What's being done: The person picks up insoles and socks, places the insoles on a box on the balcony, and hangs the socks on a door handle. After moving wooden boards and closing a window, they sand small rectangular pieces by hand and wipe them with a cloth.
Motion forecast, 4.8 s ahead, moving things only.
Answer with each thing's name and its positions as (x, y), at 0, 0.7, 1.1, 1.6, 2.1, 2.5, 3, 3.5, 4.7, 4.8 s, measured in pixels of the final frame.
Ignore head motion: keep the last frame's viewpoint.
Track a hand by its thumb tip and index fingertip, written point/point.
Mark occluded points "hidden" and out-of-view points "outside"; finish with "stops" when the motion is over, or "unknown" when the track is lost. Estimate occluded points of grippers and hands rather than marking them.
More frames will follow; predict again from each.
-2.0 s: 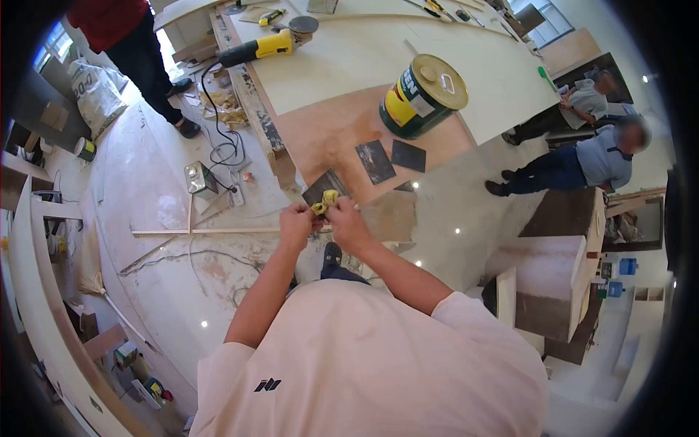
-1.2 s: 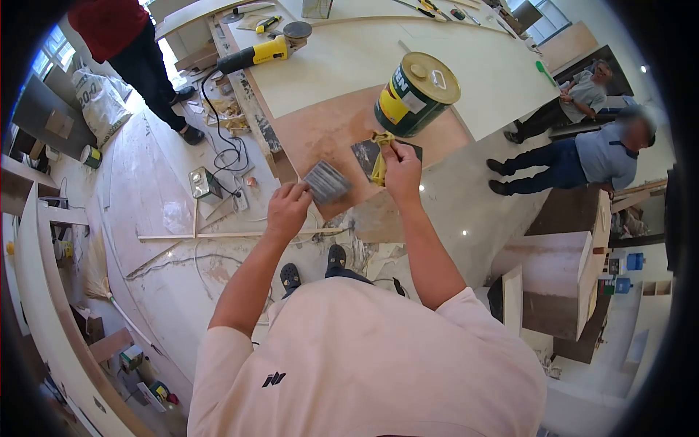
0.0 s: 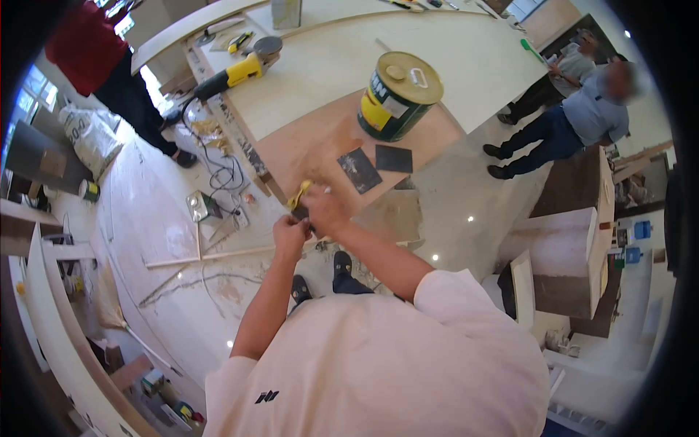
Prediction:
dark streaked metal scraper blade: (301, 211) (258, 231) (274, 228) (267, 241) (248, 259) (215, 289) (229, 306) (189, 378) (151, 426) (156, 432)
yellow cloth: (299, 194) (327, 146) (317, 142) (350, 140) (350, 140) (350, 140) (350, 140) hidden hidden hidden
left hand: (307, 218)/(301, 223) (251, 249)/(247, 249) (264, 248)/(261, 248) (261, 264)/(257, 257) (241, 277)/(239, 268) (211, 307)/(210, 297) (209, 333)/(210, 332) (185, 391)/(182, 387) (149, 432)/(150, 429) outside/(156, 435)
right hand: (315, 198)/(309, 194) (366, 144)/(366, 137) (323, 160)/(331, 145) (332, 172)/(330, 159) (256, 250)/(246, 232) (238, 287)/(228, 272) (226, 305)/(227, 298) (181, 351)/(183, 346) (117, 401)/(119, 398) (121, 393)/(122, 391)

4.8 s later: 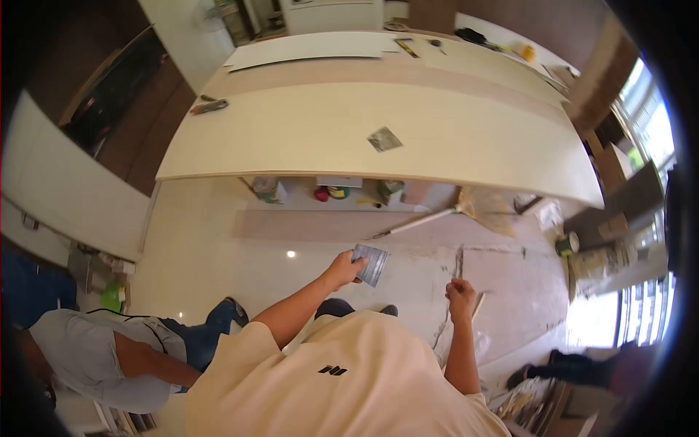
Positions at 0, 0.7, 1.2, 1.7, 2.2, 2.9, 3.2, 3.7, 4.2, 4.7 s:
dark streaked metal scraper blade: (369, 264) (306, 133) stops
green-handled metal file: (210, 98) (210, 98) (210, 98) (210, 98) (210, 98) (210, 98) (210, 98) (216, 106) (255, 76) (267, 80)
left hand: (366, 261)/(366, 258) (301, 130)/(302, 136) (250, 163)/(247, 171) (205, 192)/(207, 197) (195, 272)/(192, 269) (188, 126)/(188, 122) (196, 109)/(198, 102) (205, 98)/(207, 100) (235, 78)/(235, 79) (204, 112)/(211, 100)
right hand: (450, 284)/(450, 281) (418, 265)/(419, 267) (387, 184)/(389, 193) (308, 138)/(311, 133) (266, 125)/(271, 122) (257, 118)/(262, 121) (252, 122)/(256, 124) stops

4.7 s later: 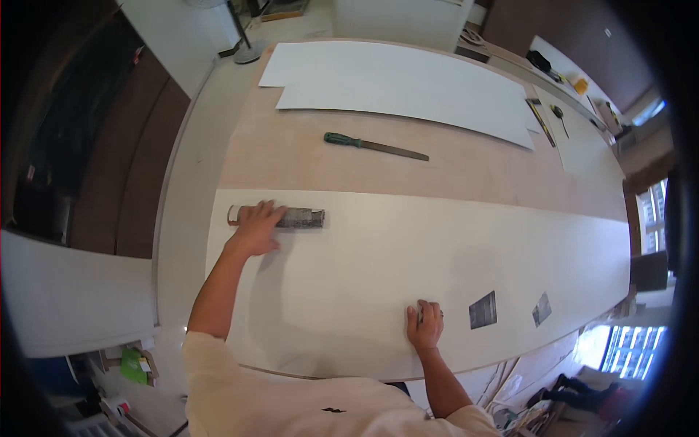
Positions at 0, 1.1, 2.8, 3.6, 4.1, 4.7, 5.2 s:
gray and red hand plane: (277, 217) (311, 165) stops
left hand: (275, 242)/(282, 208) (432, 293)/(434, 280) unknown
right hand: (412, 308)/(421, 303) (440, 335)/(440, 336) unknown

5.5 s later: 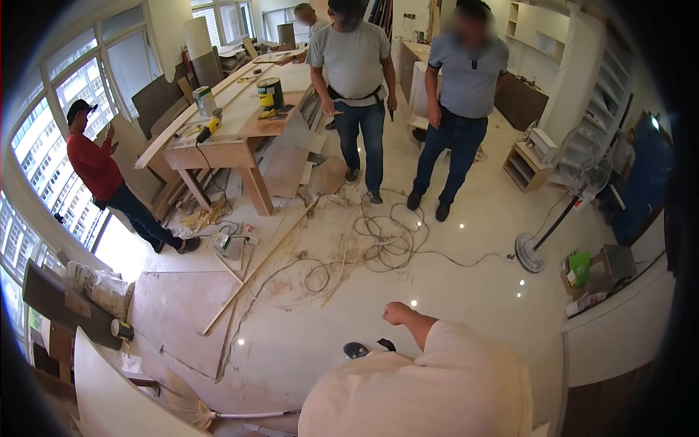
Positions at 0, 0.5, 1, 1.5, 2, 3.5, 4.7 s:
left hand: (232, 435)/(222, 436) outside outside outside outside outside (172, 306)/(172, 308)
right hand: (384, 316)/(387, 317) (373, 313)/(381, 313) (298, 336)/(305, 332) (257, 379)/(258, 377) outside (254, 354)/(256, 351) (270, 150)/(273, 151)

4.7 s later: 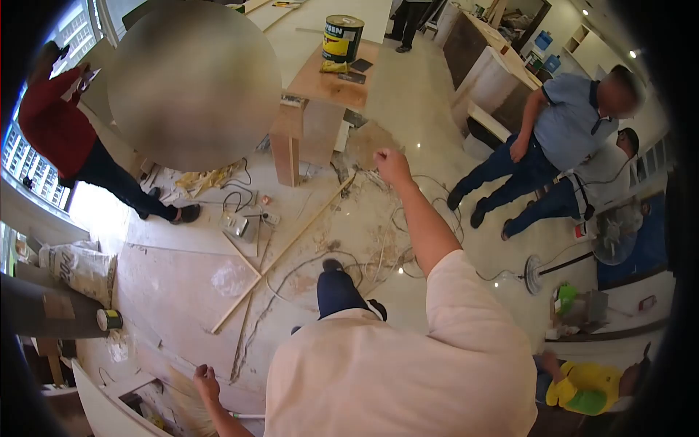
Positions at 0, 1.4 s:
yellow cloth: (333, 67) (179, 312)
left hand: (210, 369)/(207, 367) (267, 431)/(267, 434)
right hand: (375, 155)/(376, 156) (181, 286)/(181, 288)

